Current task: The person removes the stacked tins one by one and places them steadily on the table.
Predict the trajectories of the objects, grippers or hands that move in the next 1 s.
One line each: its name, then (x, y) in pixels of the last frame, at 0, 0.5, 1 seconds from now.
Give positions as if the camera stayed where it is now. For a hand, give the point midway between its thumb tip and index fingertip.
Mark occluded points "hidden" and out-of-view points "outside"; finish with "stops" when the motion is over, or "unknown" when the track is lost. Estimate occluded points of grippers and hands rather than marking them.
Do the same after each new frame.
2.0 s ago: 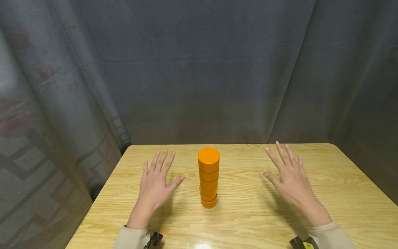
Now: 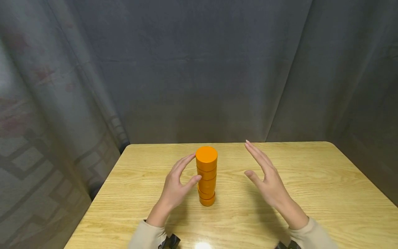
right hand: (248, 158) (237, 158) (226, 158)

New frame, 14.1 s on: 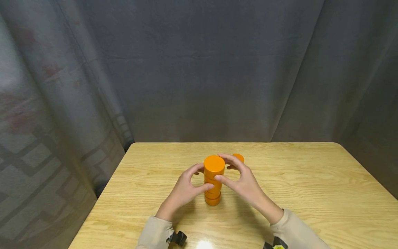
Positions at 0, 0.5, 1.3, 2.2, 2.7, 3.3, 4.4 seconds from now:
round orange tin: (215, 167) (219, 165) (229, 164) (241, 163) (245, 163) (250, 161) (255, 156)
right hand: (220, 167) (225, 166) (235, 164) (247, 163) (251, 163) (256, 161) (261, 156)

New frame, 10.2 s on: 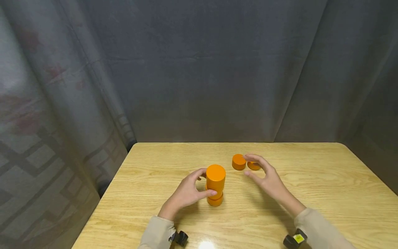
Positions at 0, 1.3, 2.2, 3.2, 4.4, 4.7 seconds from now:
round orange tin: (216, 176) (216, 176) (215, 175) (215, 175) (226, 174) (231, 172)
right hand: (248, 165) (231, 173) (220, 175) (219, 176) (230, 174) (235, 173)

